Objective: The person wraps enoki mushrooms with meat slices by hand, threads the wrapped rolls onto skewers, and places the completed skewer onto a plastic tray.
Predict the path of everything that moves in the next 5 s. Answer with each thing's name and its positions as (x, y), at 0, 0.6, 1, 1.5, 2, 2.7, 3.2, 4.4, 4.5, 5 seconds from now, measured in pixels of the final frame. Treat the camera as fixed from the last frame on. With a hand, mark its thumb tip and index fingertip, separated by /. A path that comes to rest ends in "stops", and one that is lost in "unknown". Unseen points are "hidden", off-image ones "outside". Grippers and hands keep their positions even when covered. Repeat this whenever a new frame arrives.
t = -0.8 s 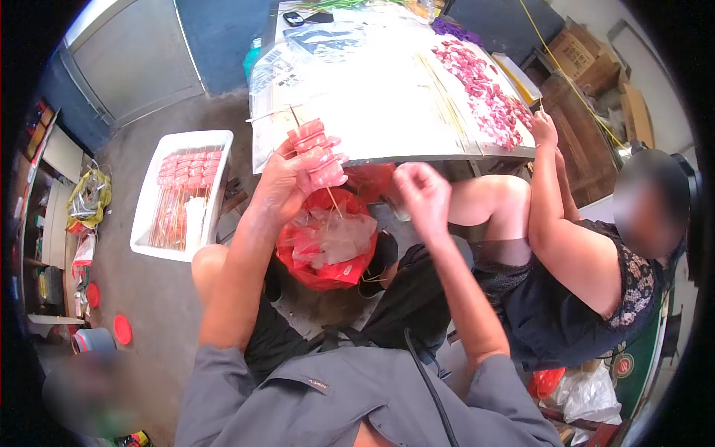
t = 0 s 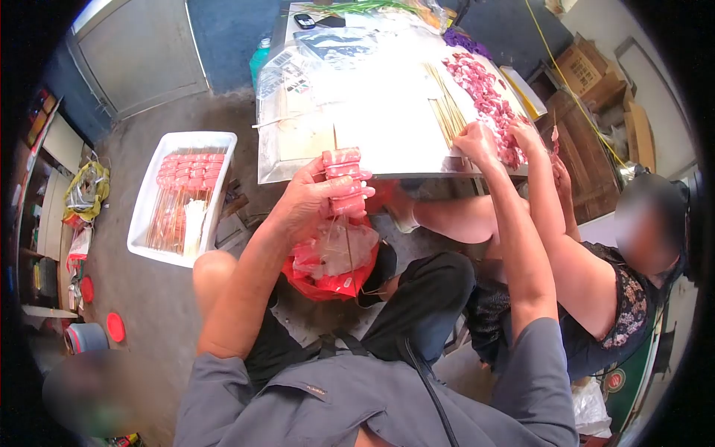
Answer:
skewer of pink meat rolls: (344, 182) (339, 179) (335, 177) (330, 182) (286, 155) (260, 145) (271, 148) (325, 172) (326, 171) (325, 182)
thin bamboo skewer: hidden (452, 115) (460, 126) (342, 198) (363, 218) (329, 213) (327, 214) (342, 204) (345, 204) (339, 205)
right hand: (458, 141)/(460, 141) (454, 139)/(461, 142) (471, 150)/(475, 152) (376, 267)/(378, 267) (370, 247)/(365, 243) (364, 274)/(361, 269) (364, 276)/(359, 272) (359, 266)/(356, 263) (360, 265)/(356, 262) (359, 271)/(356, 267)

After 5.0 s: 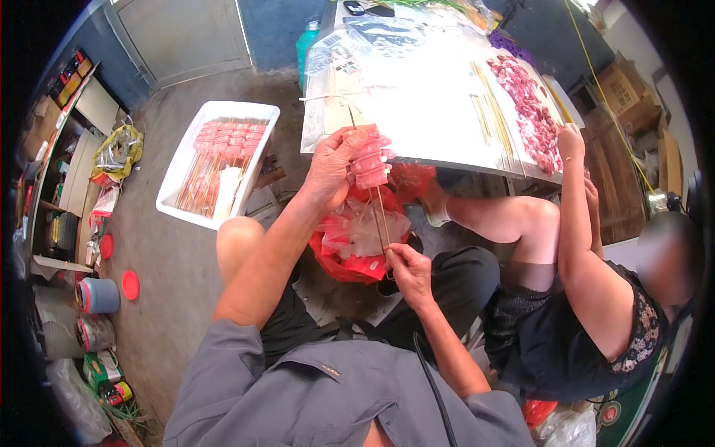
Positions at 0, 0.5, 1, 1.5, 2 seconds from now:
skewer of pink meat rolls: (368, 158) (380, 172) (380, 173) (186, 111) (201, 132)
thin bamboo skewer: (377, 186) (384, 201) (387, 202) (187, 134) (198, 154)
left hand: (362, 131)/(375, 131) (378, 146)/(391, 146) (389, 163)/(392, 152) (192, 101)/(188, 94) (202, 125)/(200, 119)
right hand: (388, 252)/(385, 249) (386, 252)/(384, 250) (387, 243)/(383, 240) (353, 261)/(350, 260) (340, 260)/(340, 257)

